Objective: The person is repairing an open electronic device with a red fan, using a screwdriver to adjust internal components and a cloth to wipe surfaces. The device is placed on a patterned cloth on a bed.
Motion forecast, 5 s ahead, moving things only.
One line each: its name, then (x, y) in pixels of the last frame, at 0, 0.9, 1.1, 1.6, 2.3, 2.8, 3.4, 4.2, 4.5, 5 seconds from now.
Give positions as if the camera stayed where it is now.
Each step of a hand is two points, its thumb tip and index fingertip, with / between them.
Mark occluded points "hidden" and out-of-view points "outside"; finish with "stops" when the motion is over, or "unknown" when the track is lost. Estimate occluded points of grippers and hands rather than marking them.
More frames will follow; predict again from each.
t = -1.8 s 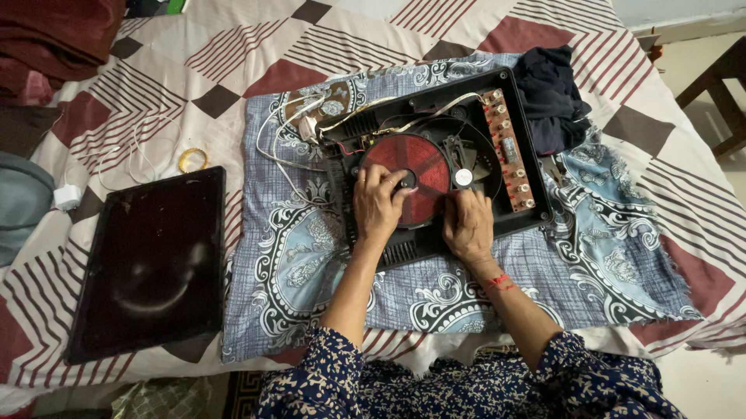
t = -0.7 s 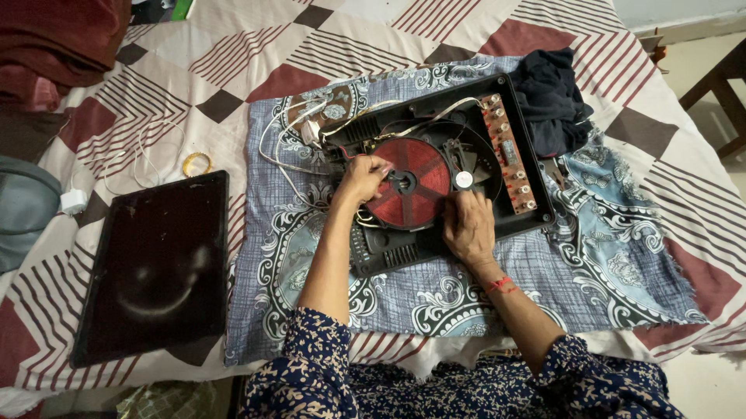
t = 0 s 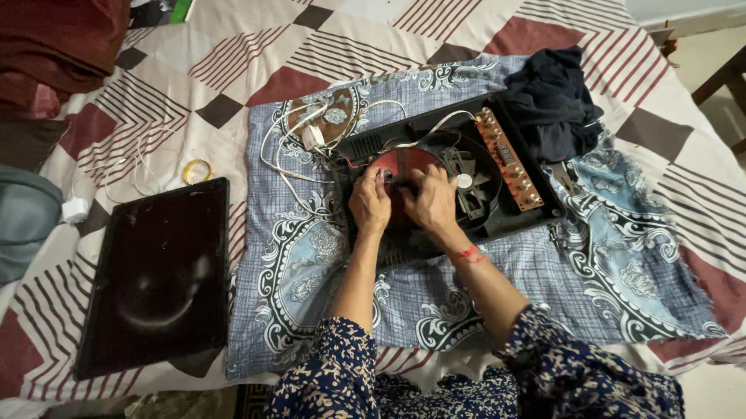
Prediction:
left hand: (380, 174)/(379, 169) (380, 169)/(380, 171) (380, 169)/(380, 171) (394, 173)/(390, 170) (402, 187)/(391, 178) (401, 188)/(391, 180) (395, 189)/(393, 172) stops

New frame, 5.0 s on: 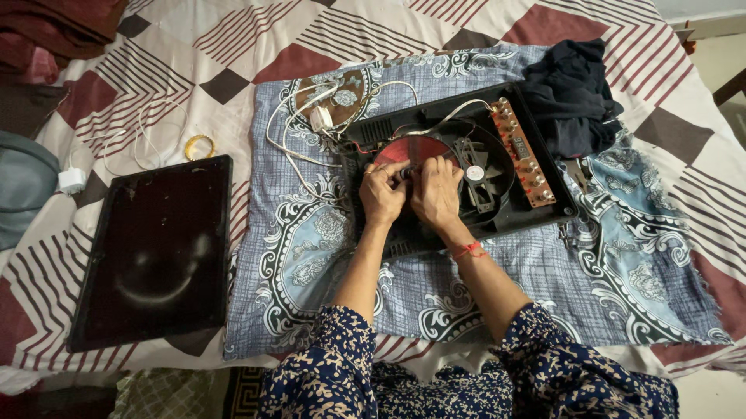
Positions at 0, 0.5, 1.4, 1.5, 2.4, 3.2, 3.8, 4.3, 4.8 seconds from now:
right hand: (413, 174)/(423, 171) (418, 174)/(424, 168) (422, 189)/(413, 173) (422, 189)/(413, 174) (415, 173)/(426, 172) (422, 181)/(421, 175) (425, 182)/(422, 175) (423, 194)/(414, 182) (423, 190)/(415, 177)

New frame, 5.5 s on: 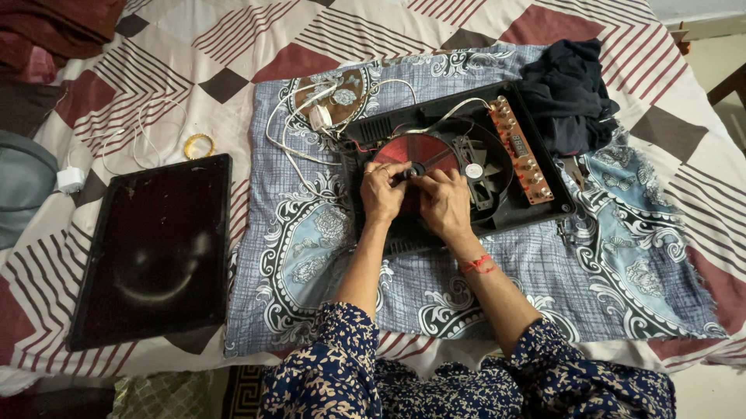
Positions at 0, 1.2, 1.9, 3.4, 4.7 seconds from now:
left hand: (407, 182)/(408, 162) (408, 183)/(408, 161) (410, 187)/(410, 164) (410, 163)/(412, 160) (416, 165)/(417, 160)
right hand: (423, 190)/(413, 179) (415, 172)/(424, 173) (418, 173)/(425, 174) (427, 171)/(437, 155) (424, 173)/(432, 169)

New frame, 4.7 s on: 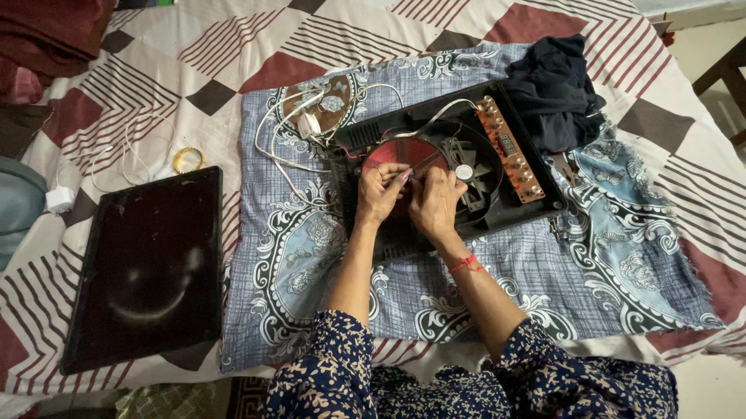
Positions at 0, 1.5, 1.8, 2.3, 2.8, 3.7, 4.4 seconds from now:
left hand: (407, 174)/(408, 169) (406, 178)/(409, 169) (410, 191)/(412, 174) stops
right hand: (415, 182)/(423, 178) (414, 181)/(423, 181) (415, 180)/(424, 181) (415, 182)/(423, 182) (425, 187)/(433, 180) (420, 195)/(412, 182) (420, 202)/(413, 184)

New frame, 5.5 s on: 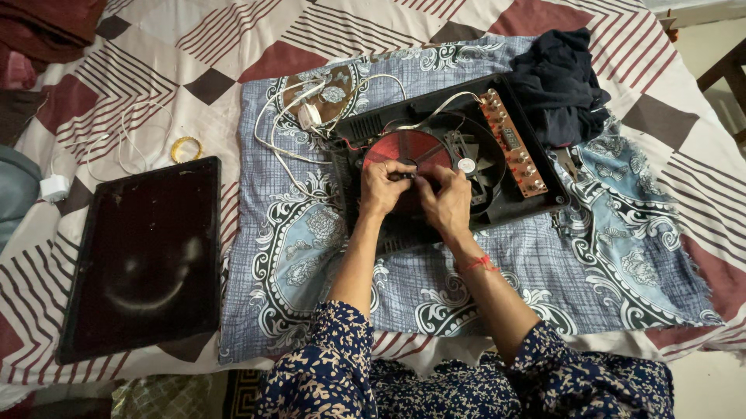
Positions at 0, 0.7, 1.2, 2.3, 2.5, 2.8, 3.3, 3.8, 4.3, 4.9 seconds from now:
left hand: (410, 181)/(412, 168) (410, 184)/(413, 170) (411, 172)/(405, 159) (407, 171)/(401, 164) (405, 172)/(401, 163) (404, 172)/(406, 164) (405, 173)/(408, 165) (409, 170)/(407, 164) (408, 174)/(403, 164) (350, 181)/(350, 179)
right hand: (419, 179)/(422, 173) (416, 180)/(423, 178) (421, 182)/(433, 176) (419, 202)/(423, 185) (418, 205)/(423, 187) (419, 202)/(423, 187) stops

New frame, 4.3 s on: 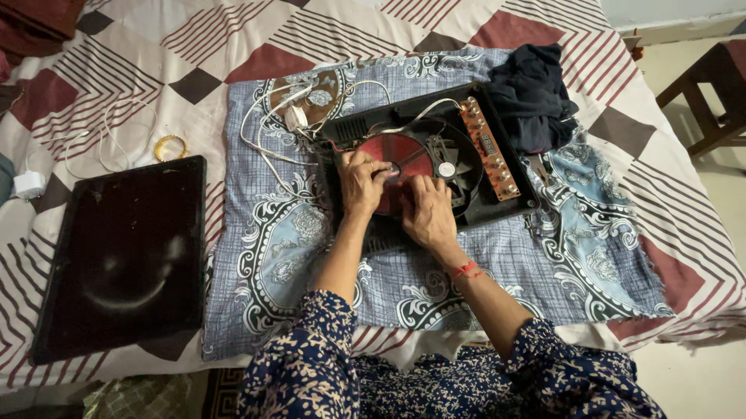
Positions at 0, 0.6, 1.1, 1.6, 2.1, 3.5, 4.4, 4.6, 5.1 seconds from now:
left hand: (393, 173)/(388, 163) (336, 178)/(336, 176) (358, 220)/(350, 205) (342, 228)/(343, 210) (344, 227)/(341, 211) (339, 226)/(342, 206) stops
right hand: (403, 200)/(408, 185) (404, 202)/(409, 190) (411, 208)/(424, 191) (396, 179)/(396, 159) (401, 167)/(403, 157) (385, 177)/(374, 168) (390, 172)/(380, 166) (387, 175)/(384, 170) (383, 178)/(384, 167)

